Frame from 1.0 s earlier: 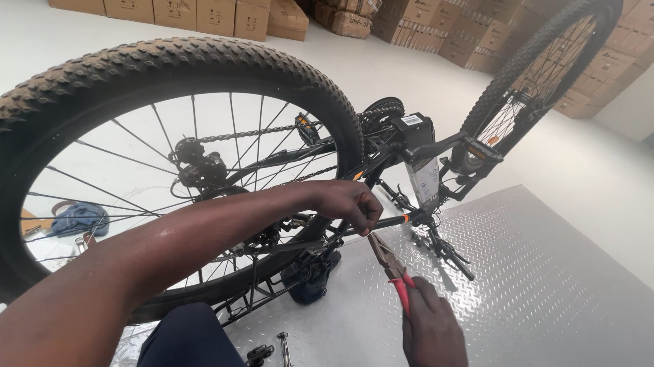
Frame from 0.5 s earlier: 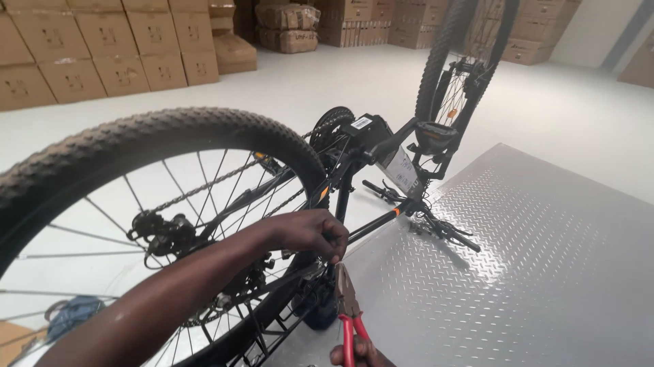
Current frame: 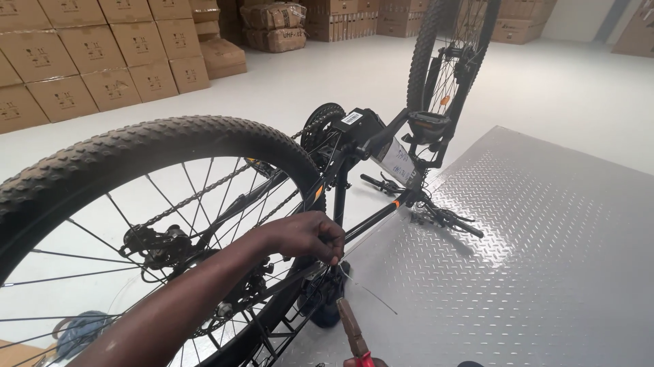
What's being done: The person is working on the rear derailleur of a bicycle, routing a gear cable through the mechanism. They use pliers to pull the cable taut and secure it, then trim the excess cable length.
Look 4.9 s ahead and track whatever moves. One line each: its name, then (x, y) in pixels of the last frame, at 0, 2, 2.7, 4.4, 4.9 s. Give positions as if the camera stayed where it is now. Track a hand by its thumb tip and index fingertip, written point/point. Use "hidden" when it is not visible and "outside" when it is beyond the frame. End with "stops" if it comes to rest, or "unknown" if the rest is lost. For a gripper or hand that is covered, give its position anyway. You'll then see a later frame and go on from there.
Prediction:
red-handled pliers: (361, 352) (401, 322) (436, 295) (425, 333) outside
steel cable with black housing: (339, 265) (339, 267) (343, 255) (347, 269) (329, 276)
left hand: (337, 264)/(339, 261) (333, 266)/(335, 266) (340, 255)/(338, 255) (341, 268)/(341, 268) (324, 276)/(326, 273)
right hand: (356, 355)/(351, 352) (350, 351)/(328, 353) (397, 315)/(387, 287) (366, 347)/(361, 366) outside

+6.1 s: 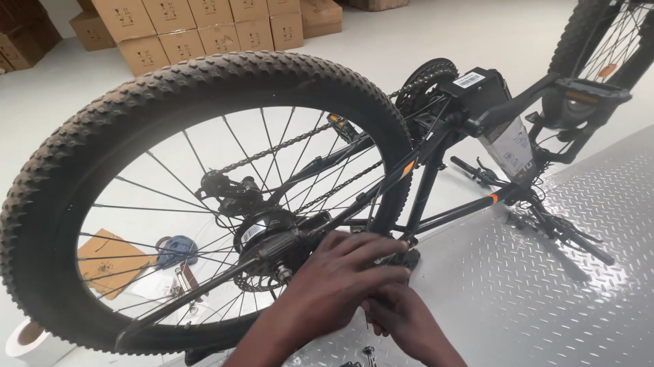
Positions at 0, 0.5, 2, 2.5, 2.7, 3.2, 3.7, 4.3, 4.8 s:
steel cable with black housing: (380, 263) (323, 239) (354, 205) (351, 208) (351, 209) (337, 223) (347, 250) (350, 248) (336, 244)
left hand: (354, 285)/(400, 272) (304, 269)/(318, 271) (345, 200)/(361, 175) (340, 205)/(360, 186) (339, 204)/(360, 187) (345, 205)/(354, 208) (334, 289)/(333, 275) (344, 338)/(348, 338) (308, 338)/(311, 350)
right hand: (361, 301)/(365, 310) (350, 267)/(347, 274) (351, 223)/(348, 224) (348, 224)/(346, 226) (347, 226)/(345, 227) (346, 275)/(343, 279) (355, 307)/(353, 309) (343, 300)/(344, 304) (335, 302)/(331, 306)

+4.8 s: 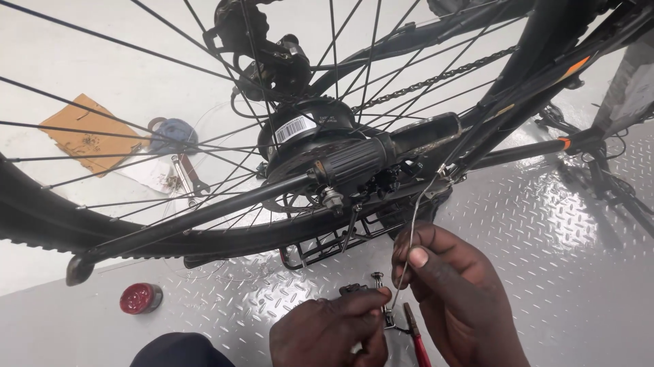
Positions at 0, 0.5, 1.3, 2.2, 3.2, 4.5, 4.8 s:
steel cable with black housing: (439, 171) (443, 167) (444, 172) (464, 186) (492, 128) (511, 103) (503, 98)
left hand: (376, 306)/(381, 324) (380, 292)/(411, 314) (399, 303)/(395, 299) (452, 196)/(465, 190) (534, 89)/(541, 68) (544, 54)/outside (538, 52)/outside
right hand: (415, 256)/(404, 259) (412, 247)/(401, 250) (415, 259)/(415, 253) (455, 277)/(455, 277) (496, 171)/(491, 169) (472, 144)/(474, 142) (458, 142)/(462, 146)

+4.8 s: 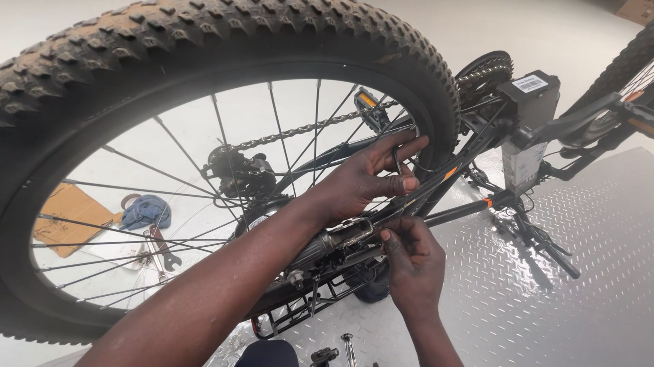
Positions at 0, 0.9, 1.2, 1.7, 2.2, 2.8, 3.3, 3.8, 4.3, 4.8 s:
steel cable with black housing: (405, 204) (402, 202) (398, 204) (388, 211) (386, 212) (371, 218) (368, 225) (364, 236) stops
left hand: (413, 185)/(421, 135) (411, 188)/(416, 135) (410, 192)/(417, 136) (402, 208)/(422, 147) (405, 214)/(424, 151) (388, 215)/(426, 168) (381, 228)/(447, 170) (377, 235)/(441, 185) (365, 235)/(431, 200) (375, 234)/(416, 219)
right hand: (384, 230)/(387, 233) (376, 234)/(380, 236) (372, 236)/(377, 240) (365, 244)/(365, 243) (349, 256)/(349, 258) (353, 268)/(351, 272) (349, 277)/(350, 283) (348, 288)/(347, 293) (345, 294)/(343, 302) (346, 296)/(344, 304)

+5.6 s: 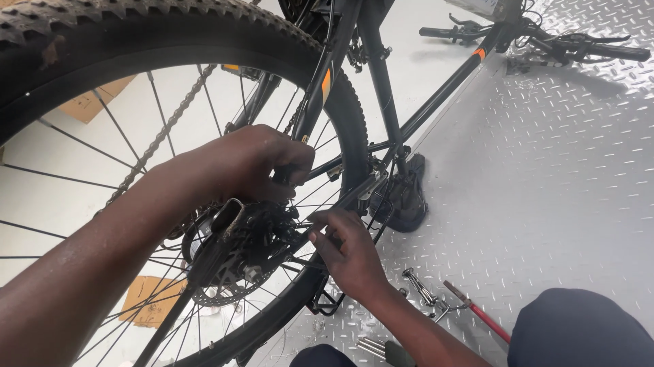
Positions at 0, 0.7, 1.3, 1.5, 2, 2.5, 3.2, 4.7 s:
steel cable with black housing: (289, 204) (291, 200) (293, 202) (291, 200) (291, 192) (292, 196) (296, 196) (281, 182)
left hand: (283, 194)/(287, 182) (287, 189)/(289, 178) (292, 179)/(298, 170) (299, 173)/(309, 167) (284, 195)/(316, 175) (274, 177)/(291, 175) (273, 184)/(285, 171) (280, 167)/(264, 172)
right hand: (312, 235)/(309, 227) (304, 222)/(297, 224) (301, 223)/(297, 226) stops

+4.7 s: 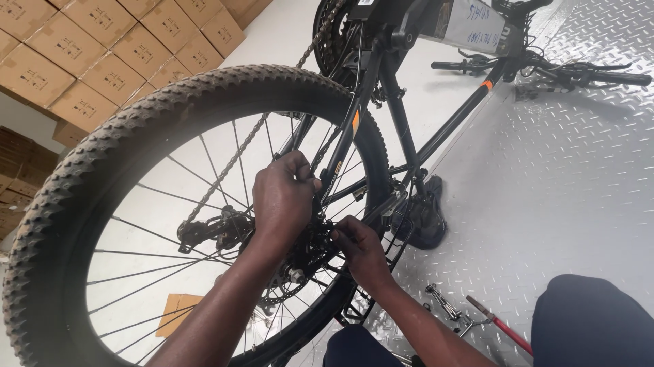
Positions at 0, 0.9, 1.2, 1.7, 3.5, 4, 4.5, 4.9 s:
red-handled pliers: (495, 319) (495, 319) (495, 319) (495, 319) (495, 319) (495, 319) (493, 267) (477, 189)
steel cable with black housing: (317, 196) (303, 193) (293, 199) (351, 225) (359, 220) (378, 211) (378, 206) (399, 198)
left hand: (318, 183)/(308, 186) (313, 166)/(297, 177) (303, 161)/(276, 174) (329, 189)/(324, 190) (391, 265)/(385, 263) (414, 253)/(413, 250) (413, 248)/(414, 257) (435, 234)/(438, 241)
right hand: (331, 233)/(330, 237) (322, 223)/(319, 218) (309, 237)/(305, 232) (370, 257)/(365, 256) unknown

